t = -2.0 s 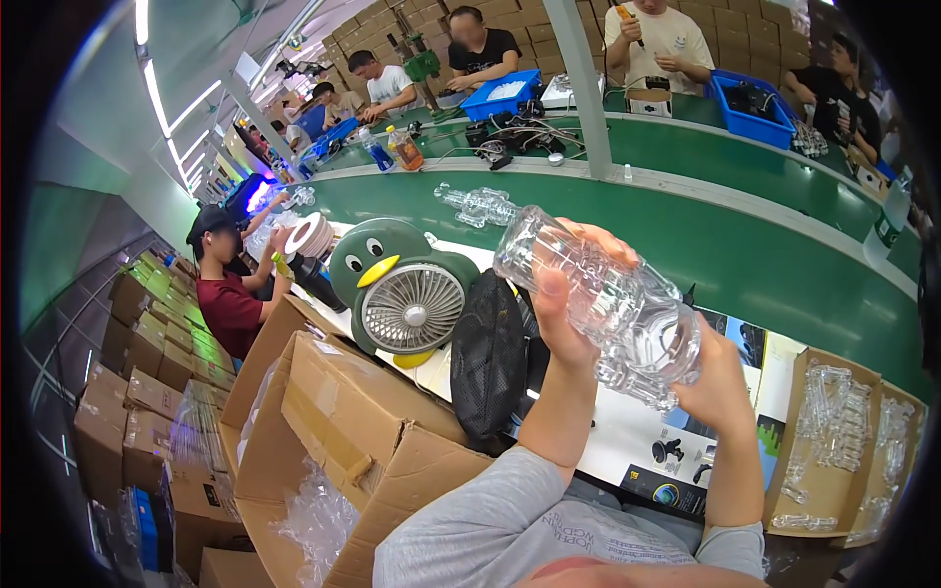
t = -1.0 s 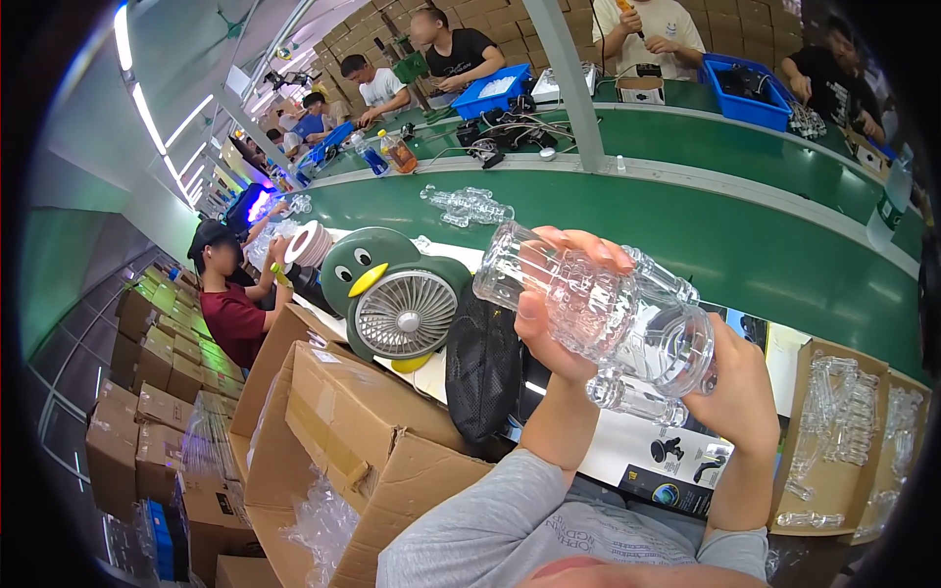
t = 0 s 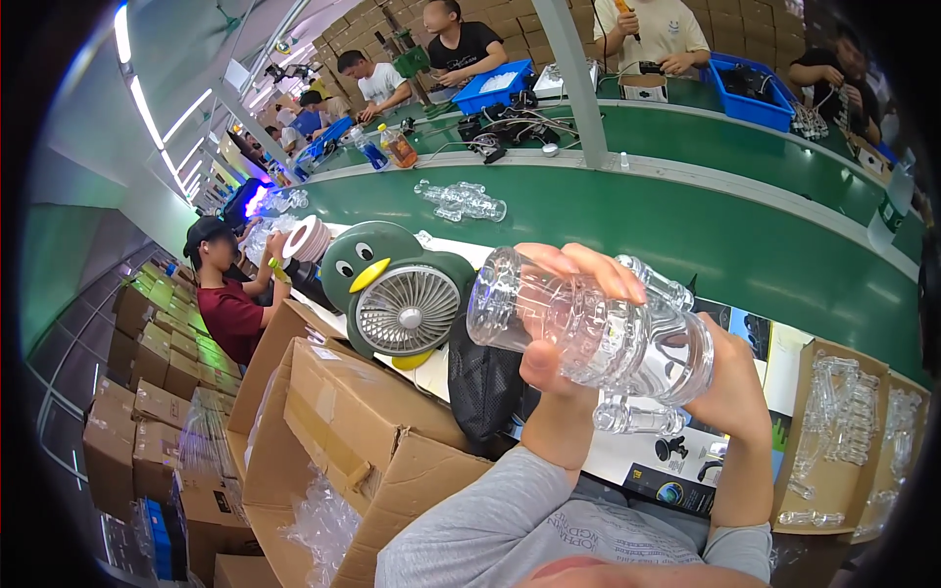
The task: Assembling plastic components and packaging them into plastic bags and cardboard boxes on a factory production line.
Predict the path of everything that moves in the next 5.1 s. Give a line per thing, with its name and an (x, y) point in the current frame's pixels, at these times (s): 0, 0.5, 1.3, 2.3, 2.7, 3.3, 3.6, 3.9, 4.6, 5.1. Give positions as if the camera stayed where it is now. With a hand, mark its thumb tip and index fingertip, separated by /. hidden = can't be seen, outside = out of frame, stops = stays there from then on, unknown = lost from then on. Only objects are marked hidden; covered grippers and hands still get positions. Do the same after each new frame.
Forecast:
clear plastic nutcracker figure: (598, 323) (619, 328) (695, 319) (786, 275) (759, 274) stops
left hand: (525, 365)/(569, 268) (547, 358)/(588, 258) (755, 361)/(761, 306) (651, 284)/(618, 208) (647, 288)/(616, 210) (620, 293)/(597, 248) (630, 296)/(609, 252) (629, 297)/(608, 254) (637, 304)/(621, 259) (644, 315)/(628, 270)
right hand: (671, 377)/(683, 337) (696, 376)/(708, 333) (702, 372)/(780, 299) (762, 265)/(751, 235) (745, 270)/(739, 237) (617, 560)/(637, 541) (616, 561)/(633, 540) (622, 535)/(630, 523) (635, 540)/(632, 533) outside

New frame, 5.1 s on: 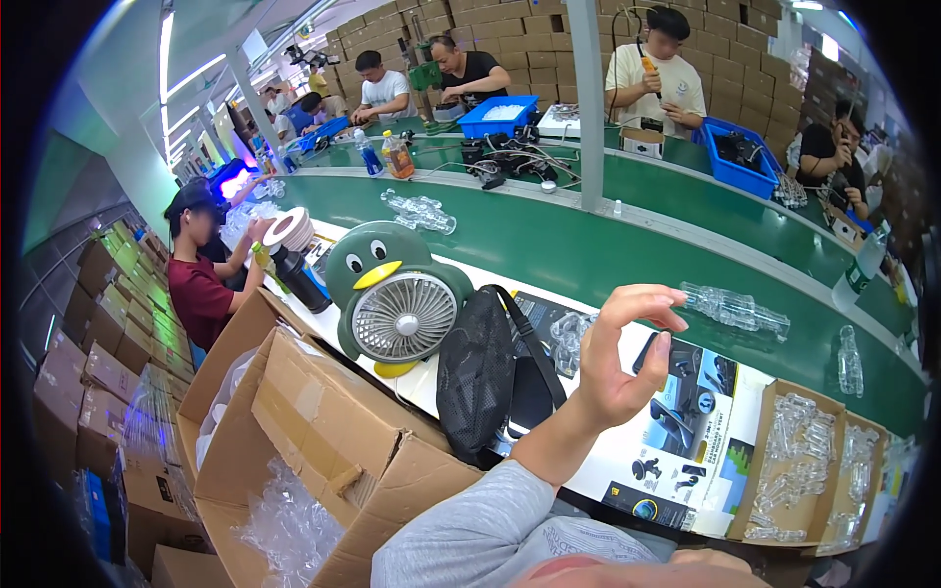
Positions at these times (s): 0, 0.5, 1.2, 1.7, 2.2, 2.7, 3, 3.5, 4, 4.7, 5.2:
black glue bottle: (648, 357) (648, 357) (648, 357) (658, 353) (657, 356) (740, 335) (790, 327) (813, 332) (822, 334) (823, 358) (820, 366)
clear plastic legs piece with round rim: (569, 341) (569, 341) (569, 341) (569, 341) (569, 341) (567, 340) (642, 273) (736, 350) (739, 339) (696, 285) (697, 301)
left hand: (662, 336)/(660, 298) (679, 354)/(684, 316) (622, 311)/(606, 263) (540, 297)/(515, 256) (581, 267)/(571, 245) (577, 324)/(569, 294) (634, 288)/(625, 265) (711, 396)/(731, 330) (725, 379)/(732, 300) (711, 315)/(693, 267) (711, 326)/(699, 283)
right hand: outside outside (676, 514)/(672, 506) (659, 372)/(646, 347) (658, 367)/(647, 347) (712, 335)/(750, 314) (783, 325)/(799, 305) (803, 332)/(821, 316) (815, 337)/(831, 311) (817, 351)/(821, 327) (801, 364)/(810, 339)

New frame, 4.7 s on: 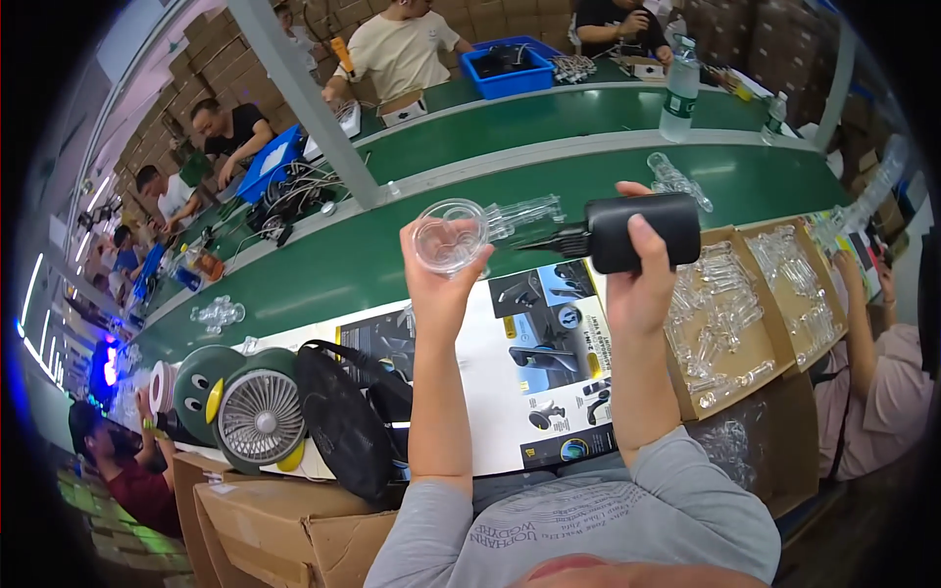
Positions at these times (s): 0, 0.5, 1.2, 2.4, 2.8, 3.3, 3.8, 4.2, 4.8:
black glue bottle: (635, 234) (623, 259) (624, 284) (645, 281) (652, 274) (640, 271) (641, 265) stops
clear plastic legs piece with round rim: (450, 238) (456, 255) (456, 260) (452, 267) (455, 268) (450, 272) (455, 273) (461, 278) (465, 274)
left hand: (493, 252)/(446, 217) (497, 264)/(458, 231) (499, 275)/(460, 232) (505, 290)/(435, 234) (500, 288)/(426, 236) (492, 284)/(428, 234) (496, 286)/(446, 232) (497, 284)/(439, 241) (487, 294)/(432, 248)
right hand: (639, 218)/(636, 186) (618, 250)/(620, 211) (617, 283)/(628, 230) (632, 282)/(638, 229) (640, 276)/(641, 222) (628, 271)/(627, 220) (633, 258)/(627, 214) (635, 251)/(624, 210) (645, 250)/(634, 212)

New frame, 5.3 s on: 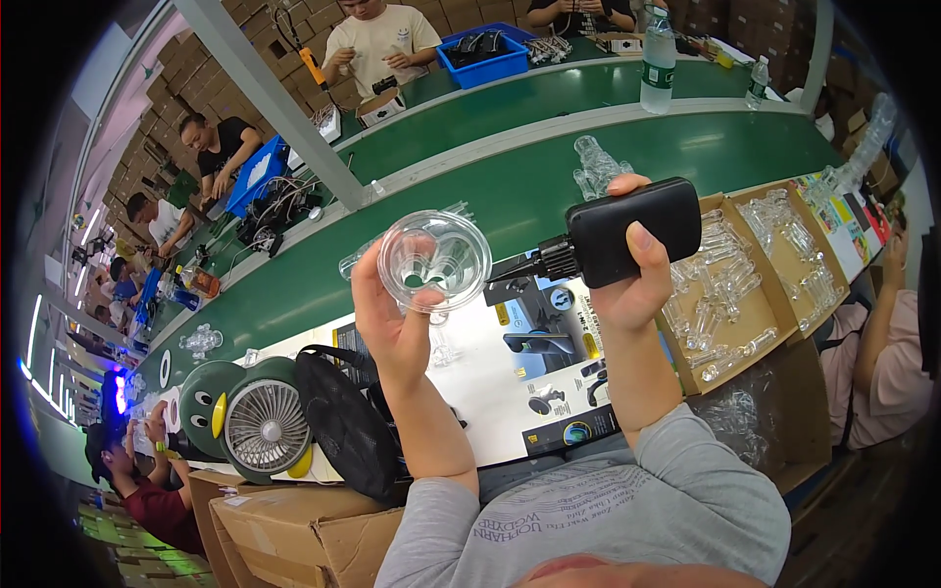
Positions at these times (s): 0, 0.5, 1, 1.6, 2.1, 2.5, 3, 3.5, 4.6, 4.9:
black glue bottle: (626, 234) (617, 230) (615, 230) (627, 251) (555, 295) (479, 297) (484, 279) stops
clear plastic legs piece with round rim: (435, 262) (435, 279) (434, 303) (427, 310) (360, 283) (344, 270) (460, 229) (587, 176) (474, 312) (467, 300)
clear plastic torso with arms: (600, 168) (600, 168) (600, 168) (600, 168) (600, 168) (600, 168) (600, 168) (558, 183) (337, 286) (307, 334)
left hand: (444, 285)/(399, 237) (428, 304)/(403, 243) (415, 327)/(417, 260) (409, 318)/(431, 272) (330, 280)/(352, 242) (309, 271)/(325, 239) (458, 235)/(440, 213) (466, 262)/(451, 240) (267, 301)/(280, 271) (241, 370)/(245, 315)
right hand: (636, 232)/(633, 184) (628, 224)/(621, 178) (628, 224)/(620, 181) (636, 257)/(628, 205) (510, 302)/(523, 253) (492, 302)/(463, 294) (455, 266)/(456, 209) (566, 167)/(570, 169) (500, 336)/(468, 271) (494, 333)/(471, 271)

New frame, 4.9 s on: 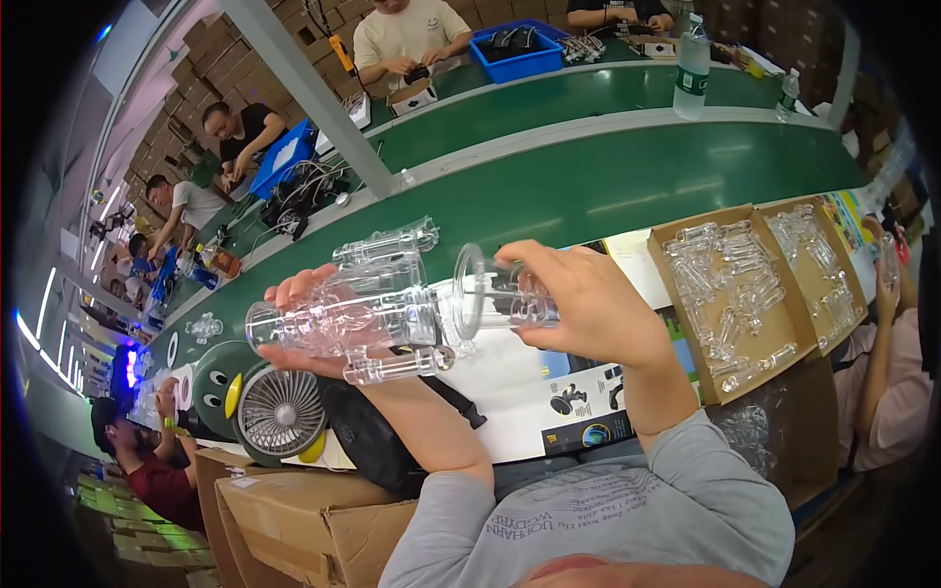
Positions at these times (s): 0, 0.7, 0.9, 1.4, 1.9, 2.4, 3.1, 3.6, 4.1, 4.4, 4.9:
clear plastic legs piece with round rim: (503, 293) (497, 315) (501, 315) (494, 334) (460, 382) (451, 441) (456, 358) (456, 307) (645, 158) (663, 178) (615, 180)
clear plastic torso with arms: (350, 316) (365, 321) (370, 322) (412, 390) (387, 440) (414, 485) (349, 424) (439, 336) (573, 166) (598, 183) (545, 194)
right hand: (528, 328)/(510, 263) (529, 340)/(500, 280) (532, 337)/(499, 280) (511, 359)/(483, 324) (484, 375)/(452, 349) (471, 427)/(439, 408) (494, 366)/(452, 311) (490, 336)/(450, 254) (584, 166)/(563, 145) (601, 181)/(586, 166) (547, 227)/(521, 223)

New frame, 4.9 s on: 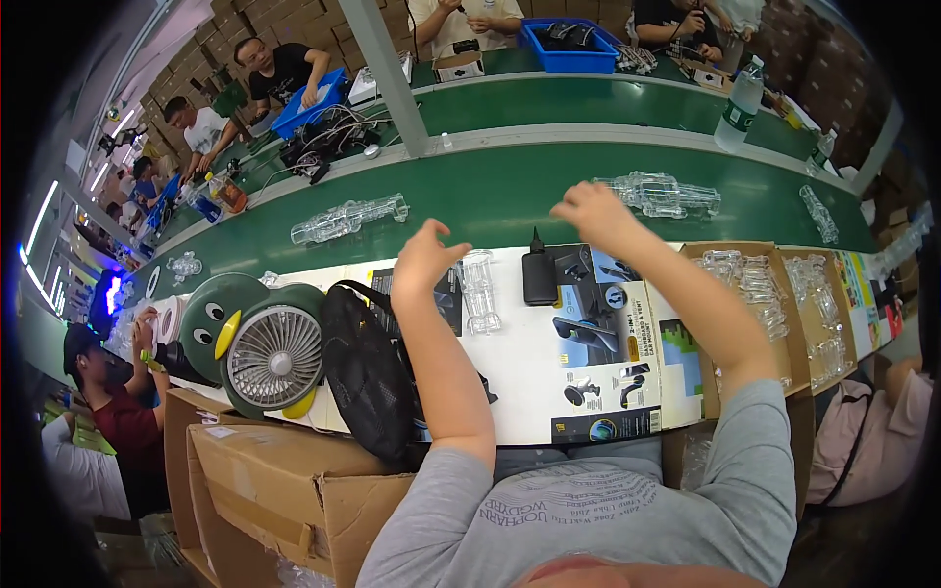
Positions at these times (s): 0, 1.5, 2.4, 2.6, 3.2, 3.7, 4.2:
black glue bottle: (538, 276) (674, 173) (712, 218) (728, 246) (716, 296) stops
clear plastic legs piece with round rim: (479, 293) (385, 218) (503, 199) (542, 203) (548, 221) stops
left hand: (466, 246)/(441, 234) (360, 195)/(365, 173) (549, 224)/(498, 171) (572, 235)/(533, 170) (572, 235)/(524, 189) stops
right hand: (584, 221)/(559, 211) (655, 182)/(684, 148) (732, 212)/(711, 181) (734, 240)/(720, 196) (696, 306)/(699, 248) (701, 308)/(710, 248) (705, 312)/(701, 250)

